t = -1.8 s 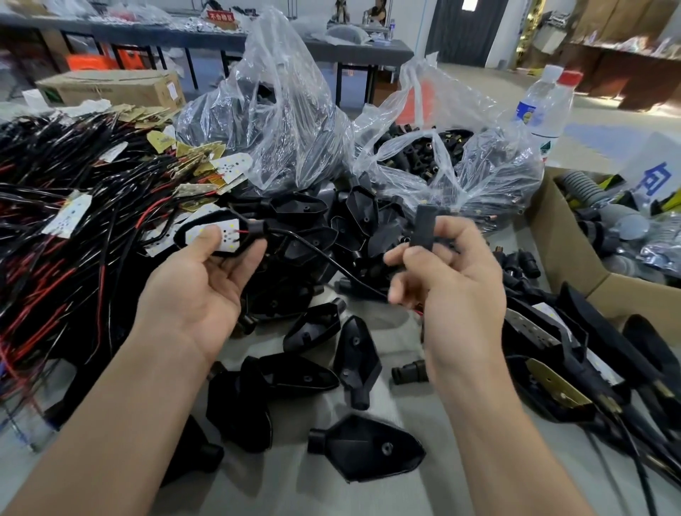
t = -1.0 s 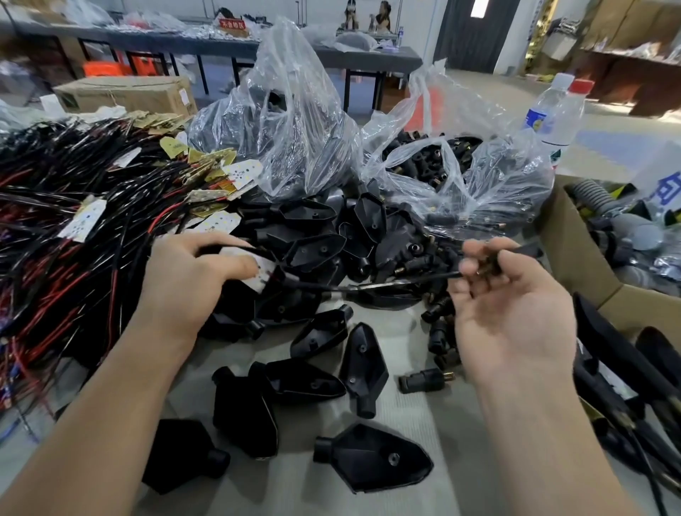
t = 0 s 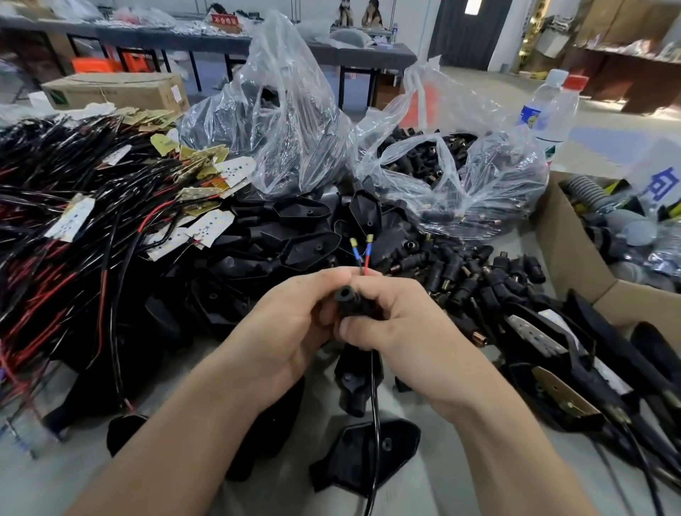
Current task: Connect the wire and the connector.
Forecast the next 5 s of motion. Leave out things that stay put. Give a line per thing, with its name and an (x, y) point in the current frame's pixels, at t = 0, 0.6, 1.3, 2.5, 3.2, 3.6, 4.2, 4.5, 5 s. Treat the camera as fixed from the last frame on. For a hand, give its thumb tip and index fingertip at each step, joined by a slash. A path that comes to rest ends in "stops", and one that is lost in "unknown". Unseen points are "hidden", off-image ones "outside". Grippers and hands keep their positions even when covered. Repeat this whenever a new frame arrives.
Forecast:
black lamp housing with LED board and cable: (376, 426) (339, 412) (330, 434) (331, 419) (340, 408) (346, 406) (348, 407) (358, 410) (355, 408)
black connector with brass threaded tip: (355, 302) (398, 266) (399, 260) (392, 263) (392, 264) (395, 268) stops
left hand: (354, 275)/(384, 279) (338, 273)/(339, 247) (346, 281)/(357, 271) (352, 279)/(359, 272) (342, 268)/(356, 265) (332, 273)/(358, 241) (340, 262)/(344, 243) (340, 263)/(357, 252) (356, 283)/(365, 274)
right hand: (342, 327)/(328, 324) (384, 274)/(405, 269) (406, 264)/(419, 250) (400, 263)/(412, 246) (402, 273)/(405, 246) (402, 274)/(401, 252) (399, 274)/(407, 254) (401, 274)/(407, 253) (401, 272)/(405, 249)

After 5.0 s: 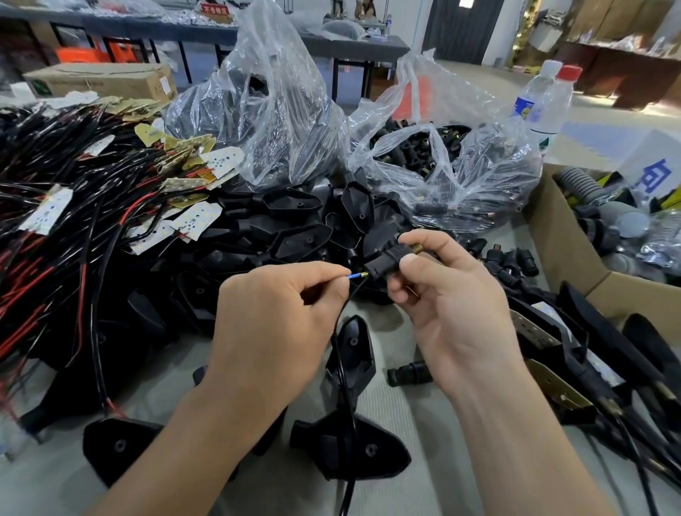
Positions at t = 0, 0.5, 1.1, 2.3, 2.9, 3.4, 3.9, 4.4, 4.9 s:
black lamp housing with LED board and cable: (347, 404) (346, 412) (343, 414) (330, 414) (339, 418) (344, 414) (340, 415) (343, 417) (342, 425)
black connector with brass threaded tip: (388, 262) (383, 267) (382, 268) (385, 273) (379, 271) (388, 267) (382, 270) (378, 267) (373, 282)
left hand: (347, 276)/(356, 266) (360, 289)/(369, 299) (364, 305)/(369, 318) (354, 284)/(366, 303) (348, 285)/(359, 300) (350, 284)/(359, 288) (350, 282)/(357, 283) (348, 283)/(353, 277) (341, 294)/(352, 293)
right hand: (394, 265)/(397, 241) (389, 271)/(391, 244) (391, 275)/(391, 248) (399, 283)/(407, 258) (389, 279)/(398, 257) (398, 276)/(408, 252) (392, 279)/(401, 256) (387, 277)/(396, 251) (383, 289)/(392, 269)

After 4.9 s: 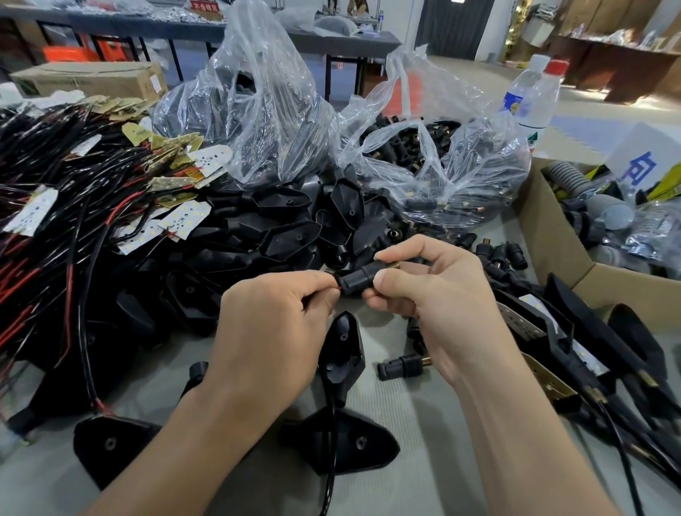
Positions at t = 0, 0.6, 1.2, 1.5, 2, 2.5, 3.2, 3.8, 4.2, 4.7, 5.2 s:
black lamp housing with LED board and cable: (332, 420) (339, 408) (339, 403) (334, 402) (340, 402) (338, 406) (338, 396) (332, 402) (336, 406) (346, 407) (258, 433)
black connector with brass threaded tip: (362, 278) (372, 271) (371, 272) (365, 277) (363, 276) (364, 274) (362, 268) (352, 270) (360, 277) (393, 290) (360, 293)
left hand: (330, 291)/(340, 289) (341, 291)/(345, 284) (342, 293)/(347, 282) (338, 295)/(346, 286) (336, 289)/(345, 299) (339, 287)/(340, 285) (335, 278)/(337, 279) (352, 276)/(347, 262) (366, 291)/(355, 268) (380, 301)/(386, 321) (348, 289)/(356, 335)
right hand: (372, 284)/(380, 265) (380, 278)/(389, 257) (380, 278)/(387, 258) (375, 283)/(380, 258) (372, 285)/(379, 260) (373, 282)/(382, 259) (371, 277)/(378, 253) (368, 266)/(358, 258) (403, 249)/(391, 254) (435, 239)/(425, 243) (504, 227)/(494, 227)

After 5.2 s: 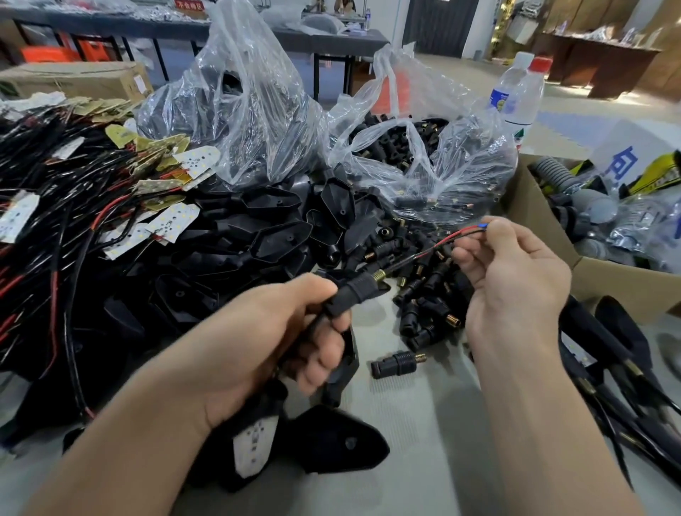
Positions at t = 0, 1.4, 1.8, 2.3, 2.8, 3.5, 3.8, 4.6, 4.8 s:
black lamp housing with LED board and cable: (253, 436) (276, 283) (268, 281) (266, 287) (271, 303) (268, 301) (271, 296) (281, 254) (277, 263)
black connector with brass threaded tip: (352, 293) (343, 267) (337, 277) (337, 285) (346, 286) (342, 293) (338, 283) (346, 273) (342, 275)
left hand: (340, 289)/(349, 334) (306, 319)/(296, 252) (307, 304)/(305, 278) (303, 288)/(306, 276) (307, 292)/(312, 284) (305, 299)/(306, 284) (291, 280)/(310, 264) (287, 268)/(292, 226) (257, 249)/(288, 238)
right hand: (492, 223)/(483, 224) (346, 277)/(343, 266) (347, 278)/(331, 260) (340, 293)/(328, 283) (361, 295)/(334, 276) (345, 295)/(309, 282) (344, 290)/(328, 247) (345, 285)/(334, 253) (339, 286)/(331, 254)

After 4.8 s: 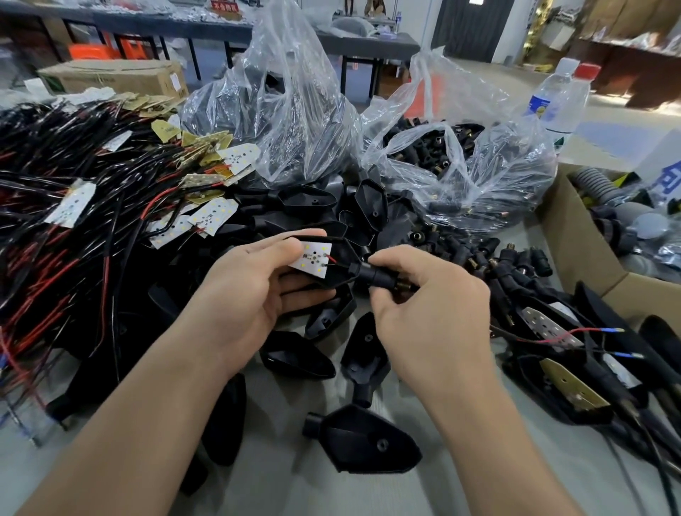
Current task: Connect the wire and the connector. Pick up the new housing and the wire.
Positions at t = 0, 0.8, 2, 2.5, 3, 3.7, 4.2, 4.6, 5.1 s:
black lamp housing with LED board and cable: (314, 261) (306, 258) (632, 318) (625, 312) stops
black connector with brass threaded tip: (377, 277) (362, 276) (676, 370) (661, 368) stops
empty black lamp housing: hidden hidden hidden hidden (353, 278) (350, 268) (127, 223) (122, 214) (185, 199)
LED board with black and red wire: hidden hidden hidden hidden hidden hidden (205, 216) (224, 184) (470, 210)
left hand: (296, 246)/(326, 237) (298, 249)/(314, 242) (614, 333)/(608, 298) (423, 301)/(435, 290) (317, 272)/(305, 238) (337, 287)/(347, 229) (111, 218)/(136, 222) (122, 213)/(143, 224) (203, 218)/(209, 237)
right hand: (375, 287)/(370, 255) (363, 288)/(367, 256) outside (526, 366)/(496, 328) (359, 294)/(349, 257) (374, 236)/(341, 256) (220, 233)/(215, 248) (217, 194)/(231, 207) (453, 112)/(464, 112)

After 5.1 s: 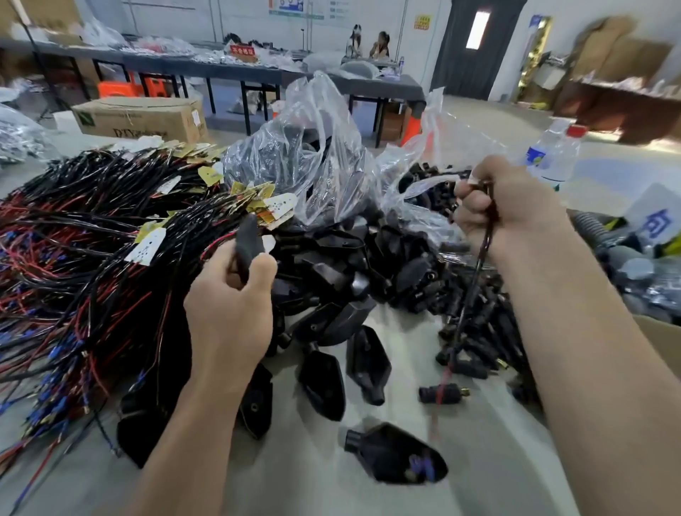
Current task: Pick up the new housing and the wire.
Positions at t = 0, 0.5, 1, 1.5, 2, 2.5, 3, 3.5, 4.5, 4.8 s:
empty black lamp housing: (249, 245) (351, 302) (354, 300) (347, 310) (306, 293) (266, 281) (344, 312) (359, 314) (400, 318) (401, 305)
LED board with black and red wire: (481, 255) (407, 334) (431, 329) (394, 372) (404, 360) (390, 335) (433, 299) (503, 294) (471, 307) (473, 301)
left hand: (263, 261)/(266, 275) (342, 305)/(372, 285) (341, 300)/(373, 284) (353, 308)/(383, 301) (322, 282)/(338, 272) (299, 263)/(292, 276) (335, 284)/(366, 305) (359, 292)/(365, 300) (368, 360)/(405, 310) (362, 351)/(395, 310)
right hand: (465, 176)/(475, 177) (393, 322)/(383, 294) (416, 301)/(394, 324) (369, 332)/(386, 394) (418, 413)/(435, 431) (401, 359)/(438, 385) (424, 298)/(402, 313) (428, 300)/(425, 306) (393, 329)/(392, 334) (419, 305)/(431, 279)

